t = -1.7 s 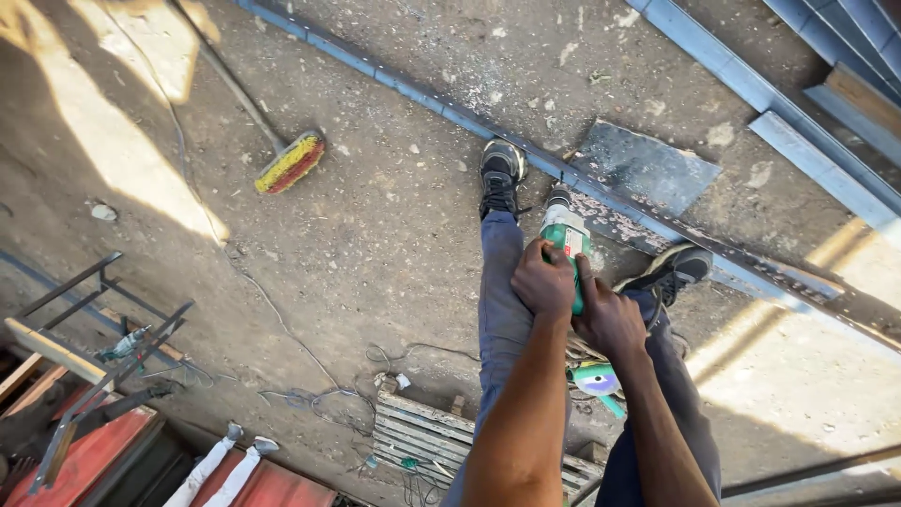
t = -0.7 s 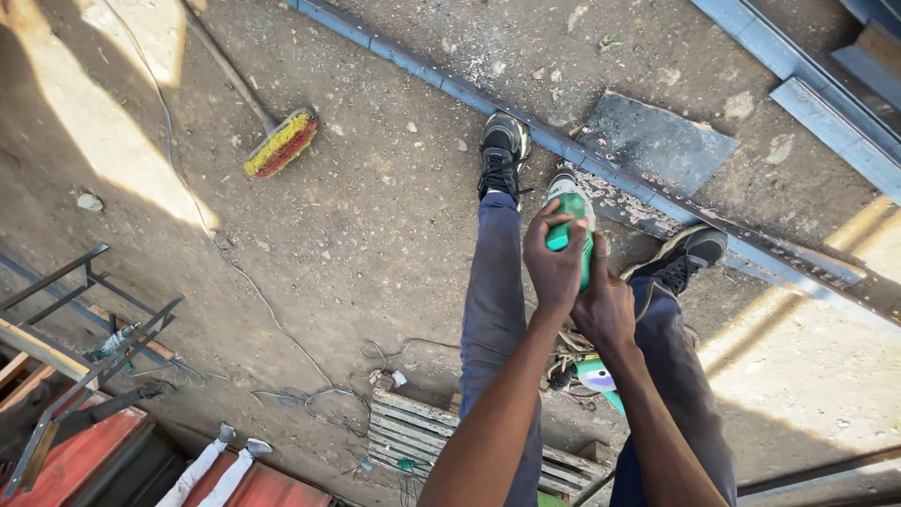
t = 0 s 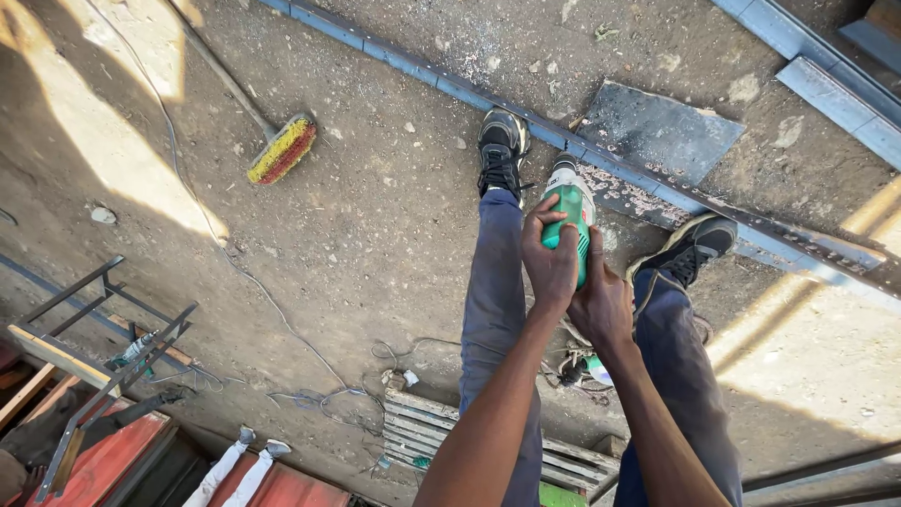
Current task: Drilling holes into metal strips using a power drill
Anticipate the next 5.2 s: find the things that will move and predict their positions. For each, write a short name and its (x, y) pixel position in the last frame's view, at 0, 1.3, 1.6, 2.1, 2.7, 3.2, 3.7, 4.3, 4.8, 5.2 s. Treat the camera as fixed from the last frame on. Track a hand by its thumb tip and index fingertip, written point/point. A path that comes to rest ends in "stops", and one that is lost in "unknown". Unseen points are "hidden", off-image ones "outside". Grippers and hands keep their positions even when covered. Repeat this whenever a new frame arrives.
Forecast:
left hand: (568, 227)/(566, 216) (557, 227)/(558, 221) (570, 210)/(575, 209) (551, 204)/(556, 206) (551, 209)/(561, 208) (554, 213)/(564, 213) (561, 220)/(563, 217) (566, 217)/(576, 213) stops
right hand: (568, 284)/(595, 228) (564, 283)/(586, 227) (570, 278)/(598, 224) (560, 278)/(577, 215) (561, 285)/(578, 223) (556, 287)/(578, 227) (549, 289)/(574, 229) (562, 291)/(584, 226) stops

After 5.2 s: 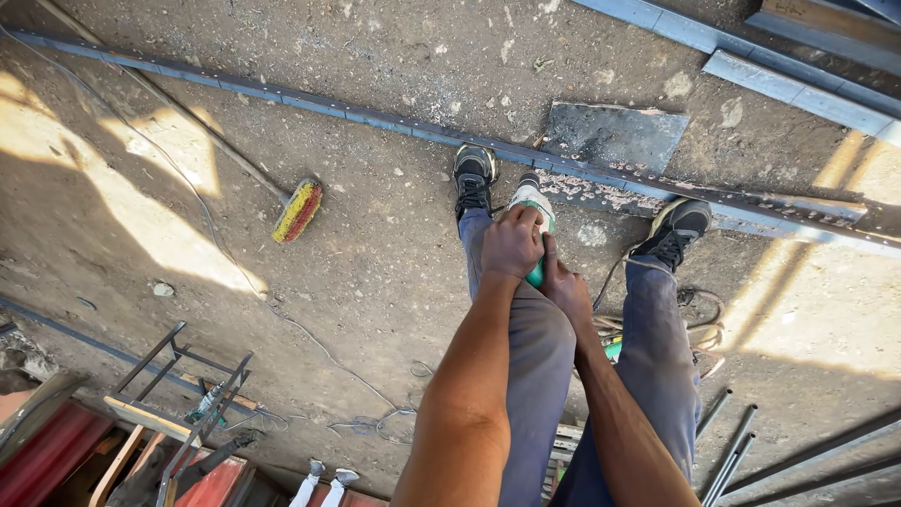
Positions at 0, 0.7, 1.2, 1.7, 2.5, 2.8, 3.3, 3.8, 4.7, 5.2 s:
left hand: (533, 230)/(536, 226) (535, 225)/(534, 226) (537, 225)/(535, 226) (535, 224)/(535, 223) (534, 221)/(535, 223) (534, 221)/(535, 221) (532, 220)/(535, 220) (527, 220)/(530, 219) (563, 228)/(517, 220) (569, 230)/(528, 221)

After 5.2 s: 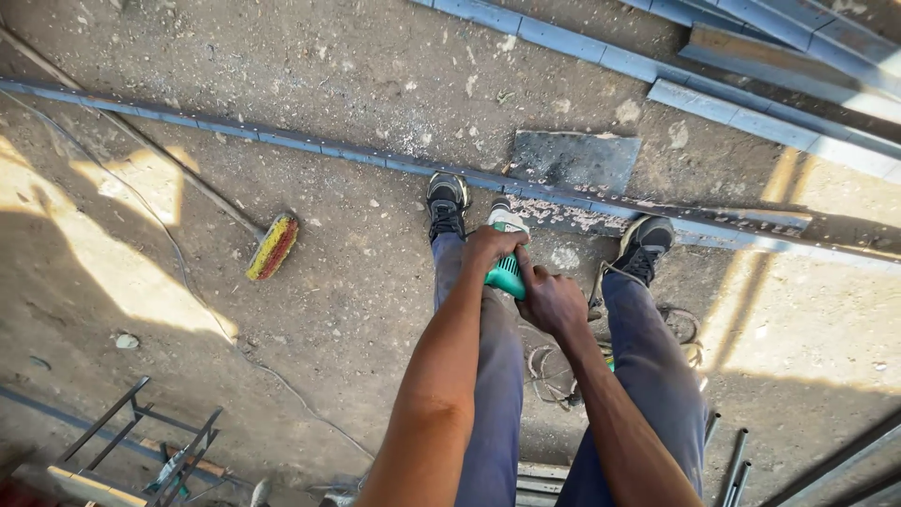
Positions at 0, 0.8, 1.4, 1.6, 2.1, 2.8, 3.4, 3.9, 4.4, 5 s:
green and white power drill: (505, 245) (504, 247) (501, 275) (522, 302) (548, 256) (552, 257) (555, 256) stops
left hand: (537, 242)/(498, 239) (529, 241)/(495, 235) (523, 265)/(485, 256) (550, 296)/(505, 284) (575, 255)/(527, 242) (573, 252)/(527, 241) (575, 252)/(530, 240) (581, 250)/(533, 241) stops
right hand: (526, 299)/(519, 247) (522, 294)/(520, 246) (515, 337)/(515, 284) (534, 365)/(541, 308) (552, 320)/(567, 266) (555, 318)/(570, 266) (553, 317)/(571, 268) (561, 317)/(579, 267) (563, 311)/(580, 262) (557, 311)/(574, 260)

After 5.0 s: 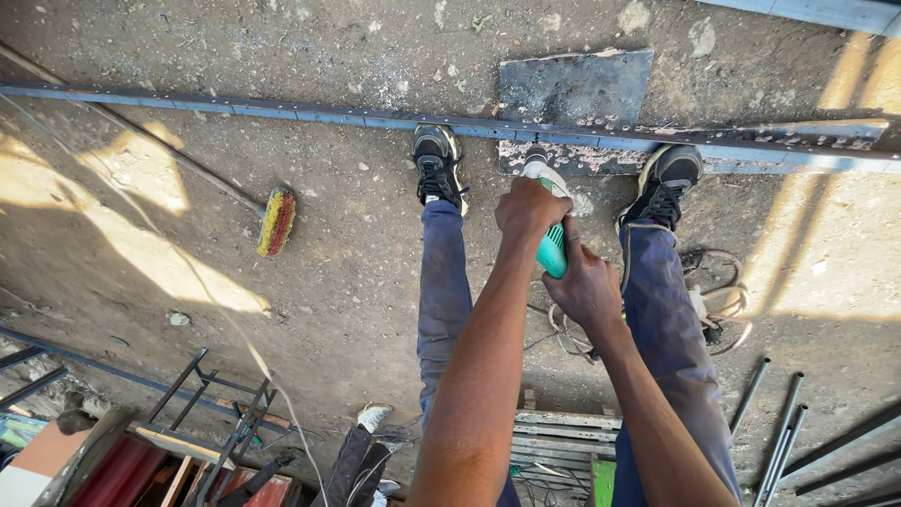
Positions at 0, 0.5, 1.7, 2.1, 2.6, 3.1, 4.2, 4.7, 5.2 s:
green and white power drill: (548, 207) (541, 200) (534, 203) (534, 211) (525, 217) (544, 200) (520, 209) (531, 213) (531, 213)
left hand: (575, 197)/(523, 193) (540, 191)/(531, 196) (522, 201)/(517, 211) (530, 197)/(523, 206) (525, 222)/(520, 219) (571, 205)/(563, 195) (500, 188)/(506, 182) (518, 210)/(525, 200) (519, 209)/(526, 204)
right hand: (552, 276)/(568, 217) (544, 273)/(554, 206) (542, 280)/(544, 225) (548, 277)/(553, 227) (536, 294)/(539, 236) (576, 266)/(589, 234) (511, 268)/(540, 243) (533, 276)/(556, 229) (535, 280)/(553, 224)

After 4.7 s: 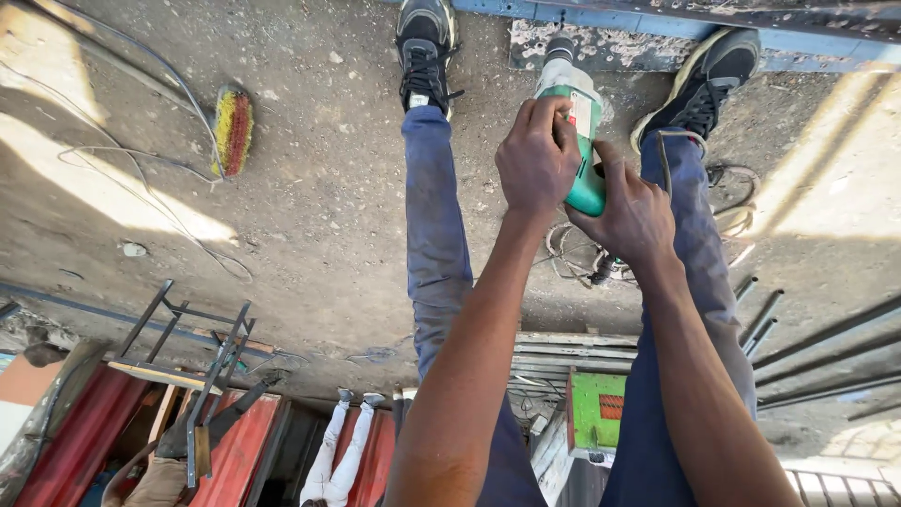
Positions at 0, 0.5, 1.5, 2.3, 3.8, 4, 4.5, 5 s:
green and white power drill: (572, 124) (572, 124) (574, 119) (588, 108) (587, 120) (587, 115) (580, 114) (585, 104)
left hand: (557, 120)/(569, 106) (559, 119)/(569, 112) (548, 126)/(561, 122) (598, 82)/(548, 58) (605, 62)/(590, 82) (610, 60)/(593, 78) (603, 59)/(592, 78) (564, 71)/(559, 53)
right hand: (567, 204)/(600, 145) (568, 209)/(597, 138) (576, 209)/(594, 140) (592, 190)/(629, 118) (577, 187)/(625, 128) (575, 188)/(624, 129) (569, 185)/(618, 125) (574, 169)/(621, 98)

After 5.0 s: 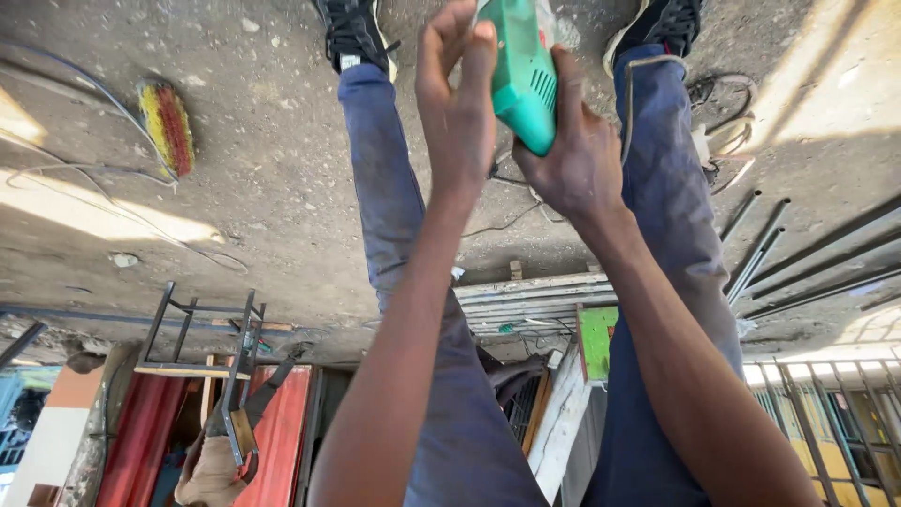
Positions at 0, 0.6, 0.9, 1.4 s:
green and white power drill: (521, 63) (505, 55) (508, 43) (501, 51)
left hand: (482, 34)/(477, 6) (447, 51)/(467, 56) (449, 46)/(454, 47) (441, 58)/(452, 56)
right hand: (526, 138)/(565, 46) (520, 167)/(523, 59) (524, 167)/(530, 56) (510, 171)/(520, 68)

